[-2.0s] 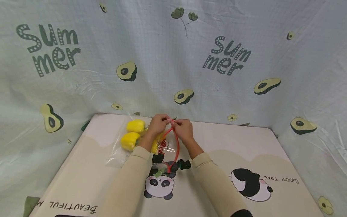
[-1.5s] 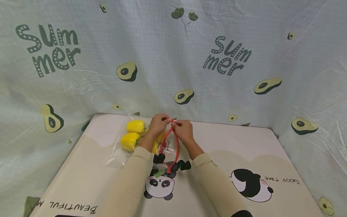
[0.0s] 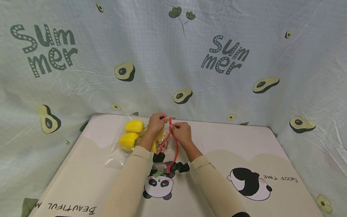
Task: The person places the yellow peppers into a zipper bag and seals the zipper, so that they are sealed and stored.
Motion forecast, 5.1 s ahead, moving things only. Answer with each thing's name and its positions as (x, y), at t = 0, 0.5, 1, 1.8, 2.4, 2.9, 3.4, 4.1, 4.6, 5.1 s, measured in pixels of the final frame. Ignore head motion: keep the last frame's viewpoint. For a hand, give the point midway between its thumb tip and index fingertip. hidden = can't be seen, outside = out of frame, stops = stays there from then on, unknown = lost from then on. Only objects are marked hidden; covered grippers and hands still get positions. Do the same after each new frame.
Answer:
right hand: (168, 126) (168, 127) (168, 129) (169, 132) (169, 133) (169, 135) (170, 136) (170, 138) stops

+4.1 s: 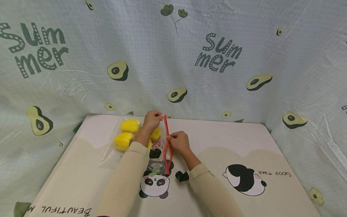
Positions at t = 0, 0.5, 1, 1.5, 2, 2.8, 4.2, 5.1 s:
right hand: (165, 137) (166, 138) (166, 140) (166, 141) (166, 141) (167, 146) (166, 150) (166, 151)

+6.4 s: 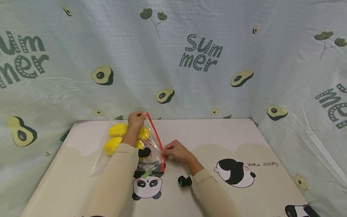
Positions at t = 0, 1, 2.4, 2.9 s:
right hand: (159, 153) (160, 156) (159, 163) (160, 166)

